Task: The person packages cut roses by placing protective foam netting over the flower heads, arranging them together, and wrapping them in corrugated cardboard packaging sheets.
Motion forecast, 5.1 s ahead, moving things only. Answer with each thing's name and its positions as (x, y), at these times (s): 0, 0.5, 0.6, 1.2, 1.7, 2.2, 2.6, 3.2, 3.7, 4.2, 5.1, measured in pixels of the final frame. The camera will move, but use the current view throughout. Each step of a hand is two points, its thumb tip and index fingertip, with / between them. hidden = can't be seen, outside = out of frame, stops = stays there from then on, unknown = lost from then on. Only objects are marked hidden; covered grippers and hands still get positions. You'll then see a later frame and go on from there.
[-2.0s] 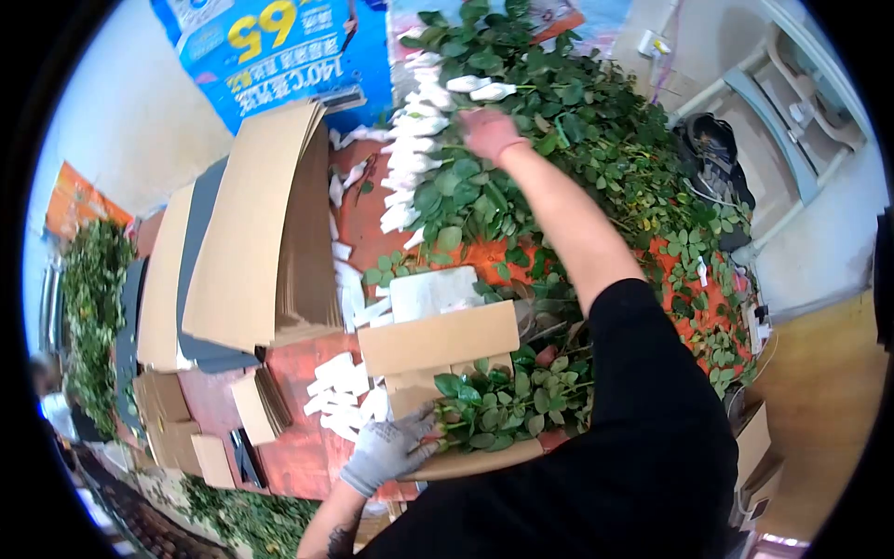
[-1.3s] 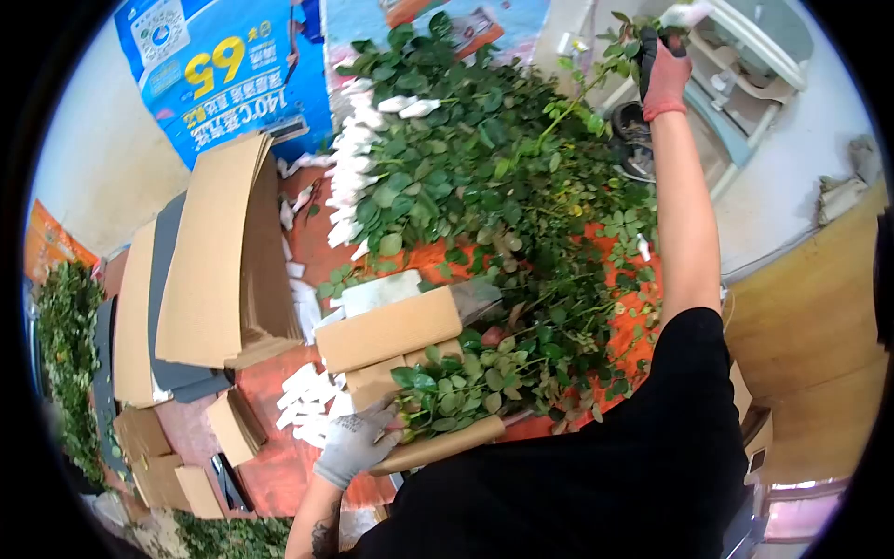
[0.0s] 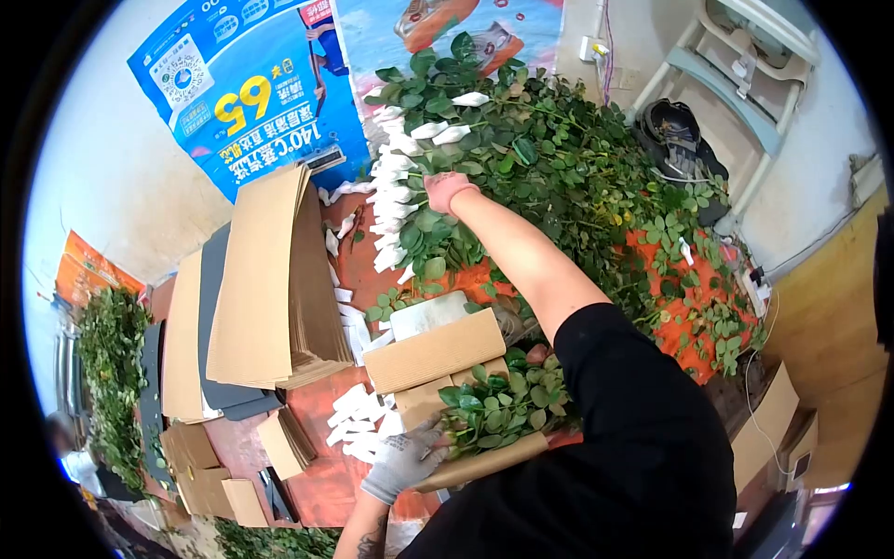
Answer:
pink long-stemmed rose: (444, 187) (543, 100) (611, 72) (573, 265) (468, 391) (461, 385) (458, 386) (457, 394) (455, 394) (453, 391) (444, 401)
white foam net sleeve: hidden (502, 72) (503, 96) (503, 299) (425, 398) (424, 400) (421, 403) (421, 409) (371, 413) hidden hidden
left hand: (446, 452)/(439, 424) (444, 453)/(438, 427) (443, 454)/(438, 427) (440, 447)/(437, 425) (441, 448)/(440, 433) (442, 449)/(443, 428) (441, 450)/(442, 428) (411, 423)/(407, 405) (367, 423)/(363, 414) (441, 455)/(444, 433) (417, 419)/(427, 410)
right hand: (435, 191)/(432, 185) (526, 91)/(519, 85) (625, 44)/(622, 44) (595, 279)/(569, 262) (486, 403)/(472, 395) (461, 399)/(446, 382) (458, 405)/(444, 385) (456, 406)/(440, 387) (459, 395)/(448, 389) (459, 399)/(445, 384) (467, 420)/(462, 408)

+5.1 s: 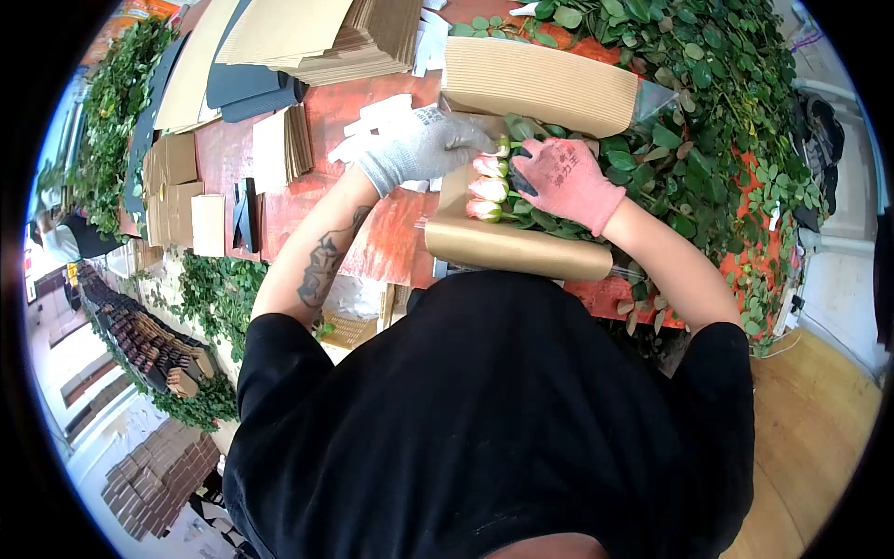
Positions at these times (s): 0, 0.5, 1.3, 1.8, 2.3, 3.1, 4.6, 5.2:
pink long-stemmed rose: (514, 148) (516, 150) (535, 158) stops
pink long-stemmed rose: hidden hidden hidden outside hidden (577, 143) (541, 132) (532, 132)
white foam net sleeve: hidden hidden hidden hidden hidden (498, 124) (496, 123) (399, 120)
left hand: (472, 152)/(490, 148) (492, 151)/(505, 138) (497, 200)/(503, 144) (499, 200)/(510, 141) (498, 182)/(509, 153) (492, 193)/(507, 158) (475, 132)/(483, 120) (393, 127)/(402, 115)
right hand: (529, 187)/(530, 169) (526, 178)/(512, 165) outside outside unknown

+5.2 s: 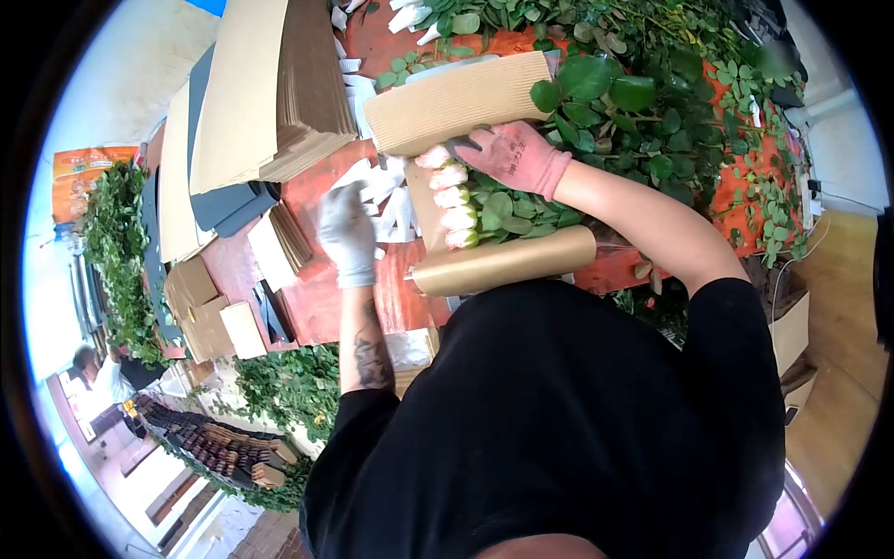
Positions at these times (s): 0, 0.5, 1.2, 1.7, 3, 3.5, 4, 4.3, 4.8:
left hand: (356, 198)/(358, 184) (436, 215)/(452, 189) (423, 187)/(435, 154) (438, 184)/(439, 163) (449, 212)/(432, 156) (402, 204)/(398, 180) (422, 200)/(416, 169) (421, 203)/(416, 169) (396, 201)/(392, 178)
right hand: (479, 158)/(461, 147) (493, 167)/(470, 153) (481, 184)/(479, 167) (479, 190)/(475, 169) (488, 238)/(493, 217) (496, 240)/(479, 218) (502, 240)/(481, 218) (499, 238)/(479, 217) (491, 204)/(487, 184)

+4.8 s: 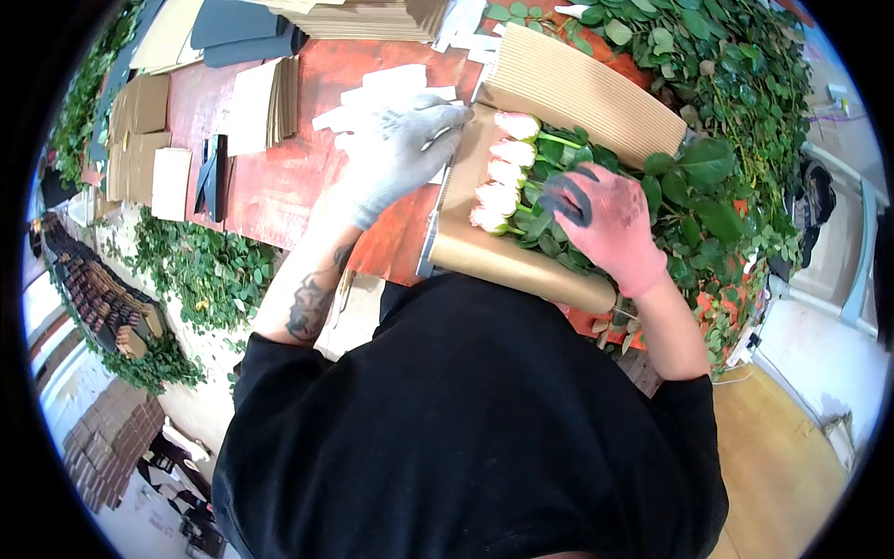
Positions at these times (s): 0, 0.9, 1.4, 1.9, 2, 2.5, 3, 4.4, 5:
left hand: (460, 144)/(472, 117) (378, 183)/(387, 159) (335, 217)/(330, 198) (340, 220)/(336, 196) (339, 219)/(336, 195) (336, 217)/(332, 197) (445, 197)/(460, 133) (473, 217)/(492, 126) (449, 189)/(472, 127)
right hand: (553, 213)/(561, 192) (556, 184)/(559, 151) (594, 194)/(595, 154) (583, 190)/(599, 157) (587, 191)/(602, 158) (581, 190)/(597, 156) (557, 181)/(559, 147) (546, 177)/(555, 151) (556, 190)/(562, 158)

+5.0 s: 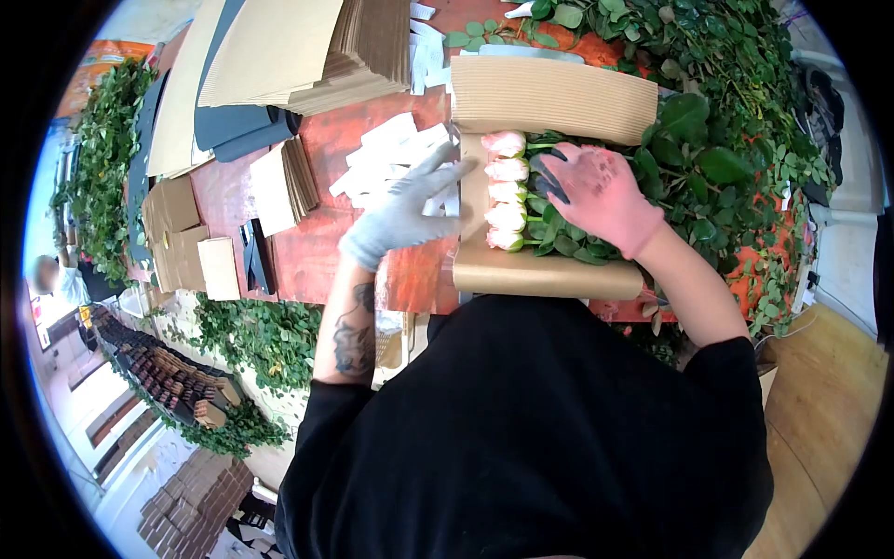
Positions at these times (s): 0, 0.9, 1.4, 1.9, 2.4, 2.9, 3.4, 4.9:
large corrugated cardboard wrapper: (548, 176) (548, 176) (548, 176) (548, 176) (541, 192) (547, 219) (546, 191) (550, 196)
left hand: (457, 220)/(461, 158) (488, 205)/(517, 189) (472, 197)/(477, 153) (482, 208)/(485, 139) (468, 331)/(472, 313) (414, 235)/(413, 204) (480, 148)/(464, 127) (481, 150)/(471, 168)
right hand: (554, 192)/(549, 161) (552, 155)/(550, 146) (557, 174)/(559, 159) (572, 196)/(573, 168) (598, 304)/(602, 253) (613, 278)/(601, 236) (544, 230)/(515, 176) (564, 169)/(544, 150)

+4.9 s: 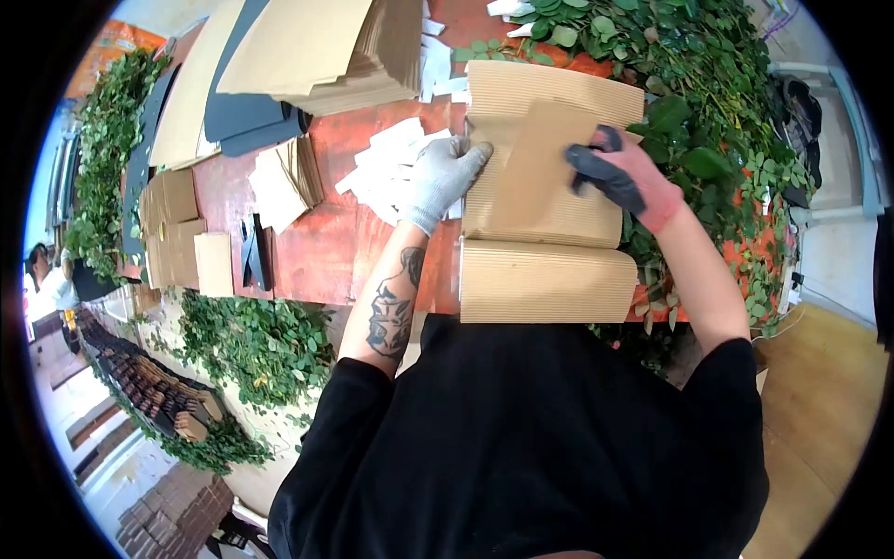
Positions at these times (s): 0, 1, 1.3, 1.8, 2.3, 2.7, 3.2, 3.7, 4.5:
small cardboard piece: (538, 168) (522, 186) (517, 176) (503, 179) (506, 174) (513, 179) stops
small cardboard piece: hidden hidden hidden (272, 192) (247, 199) (251, 232) stops
black stapler: (254, 252) (254, 252) (254, 252) (254, 252) (295, 245) (283, 246) (407, 111) (413, 112) (324, 250)
left hand: (488, 148)/(476, 166) (490, 170)/(468, 163) (534, 284)/(527, 228) (276, 243)/(249, 238) (299, 266)/(298, 227) (306, 256)/(283, 224) (397, 136)/(370, 82) (397, 116)/(373, 90) (355, 257)/(351, 215)
right hand: (568, 154)/(549, 142) (549, 163)/(565, 172) (548, 165)/(565, 155) (541, 201)/(527, 175) (532, 204)/(518, 176) (527, 211)/(516, 180) (525, 208)/(515, 177) (525, 211)/(516, 180) (527, 224)/(503, 180)

